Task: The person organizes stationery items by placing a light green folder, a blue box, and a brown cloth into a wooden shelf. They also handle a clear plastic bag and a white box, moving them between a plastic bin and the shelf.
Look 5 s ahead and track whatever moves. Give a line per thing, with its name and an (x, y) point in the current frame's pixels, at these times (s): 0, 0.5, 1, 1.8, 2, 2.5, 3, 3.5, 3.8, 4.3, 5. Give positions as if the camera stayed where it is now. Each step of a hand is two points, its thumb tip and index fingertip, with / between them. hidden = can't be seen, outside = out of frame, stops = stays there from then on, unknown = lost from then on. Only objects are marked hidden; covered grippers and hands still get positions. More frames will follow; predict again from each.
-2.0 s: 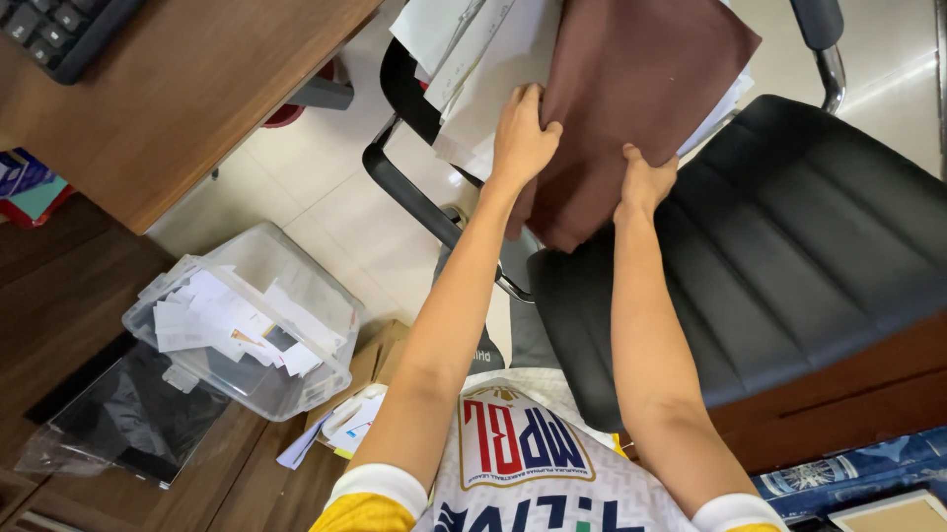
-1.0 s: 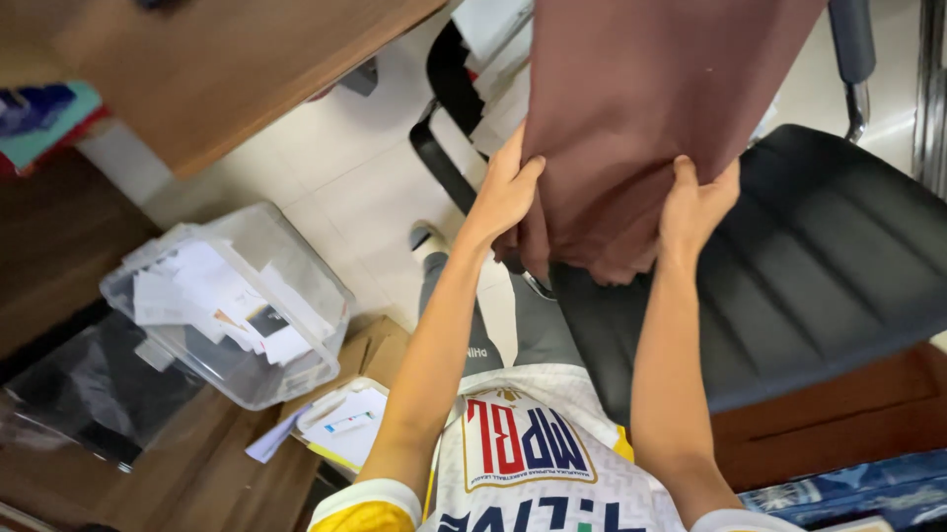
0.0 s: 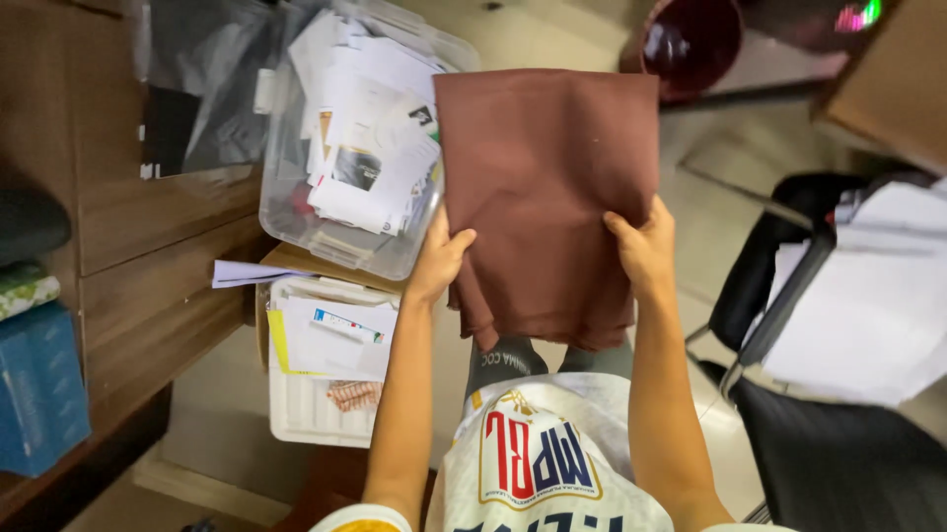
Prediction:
folded brown cloth: (545, 204) (428, 67) outside (395, 13) outside outside outside outside outside outside outside
left hand: (472, 233)/(464, 186) (384, 127)/(355, 80) (368, 38)/outside (358, 25)/outside outside outside outside outside outside outside outside
right hand: (608, 214)/(619, 180) (499, 82)/(505, 52) outside (450, 0)/outside outside outside outside outside outside outside outside

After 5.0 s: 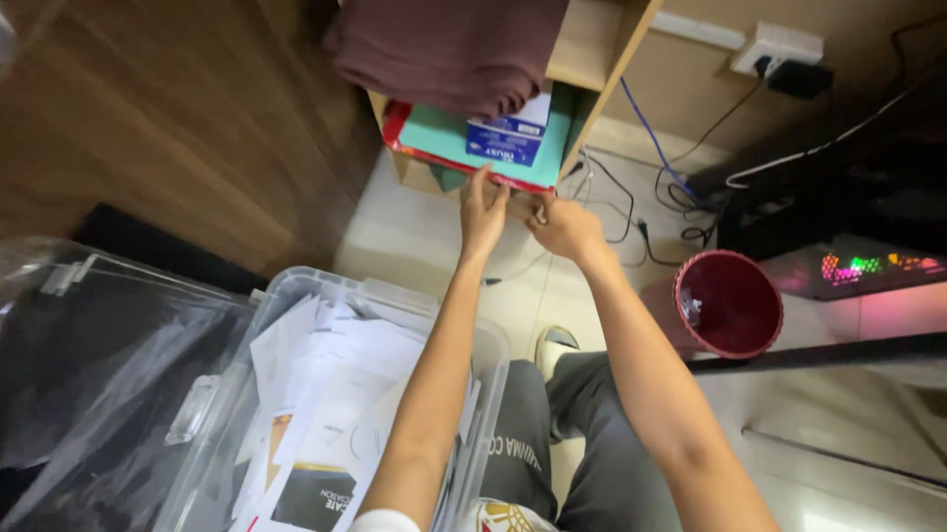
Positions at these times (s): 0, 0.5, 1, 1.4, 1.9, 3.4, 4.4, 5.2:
blue envelope box: (507, 133) (520, 131) (508, 142) (476, 198) (428, 218) (500, 153) (528, 119) (528, 119)
left hand: (506, 187)/(488, 163) (549, 149)/(492, 118) (546, 169)/(486, 153) (496, 229)/(436, 219) (379, 277)/(349, 212) (522, 173)/(465, 143) (530, 195)/(491, 167) (493, 203)/(488, 194)
right hand: (527, 222)/(539, 208) (539, 203)/(549, 191) (536, 198)/(545, 182) (543, 195)/(547, 188) (481, 217)/(464, 185) (508, 220)/(525, 201) (525, 206)/(530, 206) (512, 221)/(530, 203)

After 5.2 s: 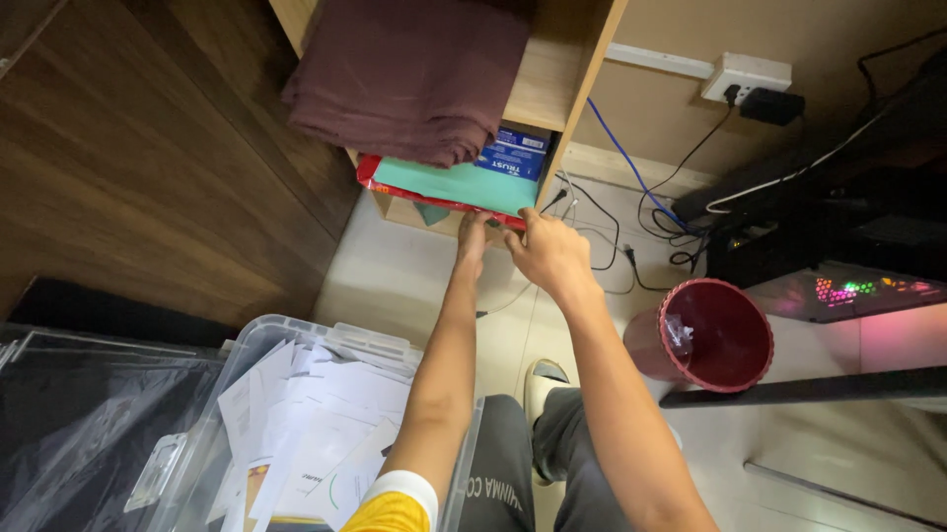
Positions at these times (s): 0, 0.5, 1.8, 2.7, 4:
left hand: (487, 214)/(482, 205) (537, 294)/(540, 281) (757, 402)/(756, 386) unknown
right hand: (507, 236)/(524, 217) (530, 283)/(539, 252) (813, 412)/(791, 377) unknown

